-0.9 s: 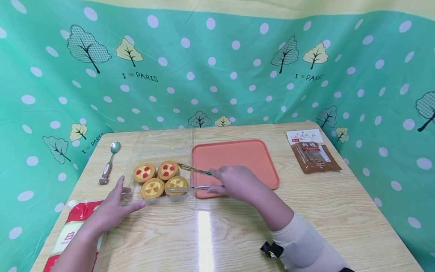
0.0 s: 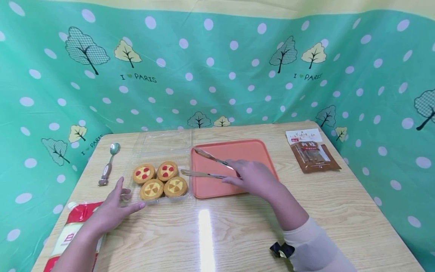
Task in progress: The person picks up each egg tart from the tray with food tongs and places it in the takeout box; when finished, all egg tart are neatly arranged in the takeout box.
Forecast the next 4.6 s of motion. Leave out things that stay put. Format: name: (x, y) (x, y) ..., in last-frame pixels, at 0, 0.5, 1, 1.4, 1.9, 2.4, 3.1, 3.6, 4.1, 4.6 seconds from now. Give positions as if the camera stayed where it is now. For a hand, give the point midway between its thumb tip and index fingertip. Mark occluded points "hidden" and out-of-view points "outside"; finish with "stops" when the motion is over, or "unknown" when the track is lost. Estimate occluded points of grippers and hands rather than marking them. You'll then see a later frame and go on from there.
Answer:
metal food tongs: (214, 168) (243, 153) (271, 148) (285, 148) (286, 155) (285, 163) stops
left hand: (128, 191) (127, 190) (128, 190) (128, 190) (128, 190) (128, 190) (127, 190) (112, 171) (117, 154) (129, 155)
right hand: (222, 173) (250, 159) (279, 153) (290, 153) (291, 159) (289, 169) (287, 157) (262, 137) (214, 139) (188, 151)

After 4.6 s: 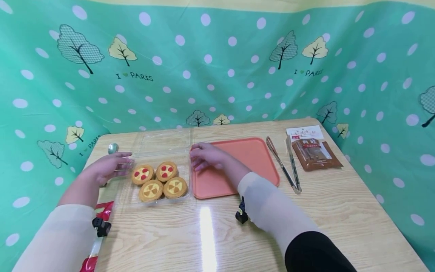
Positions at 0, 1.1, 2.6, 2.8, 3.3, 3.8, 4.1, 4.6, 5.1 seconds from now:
clear plastic takeout box: (160, 168) (156, 164) (154, 181) stops
left hand: (126, 156) (103, 143) (110, 204) (111, 209) (111, 215) stops
right hand: (187, 151) (189, 143) (185, 185) (186, 190) (187, 202) stops

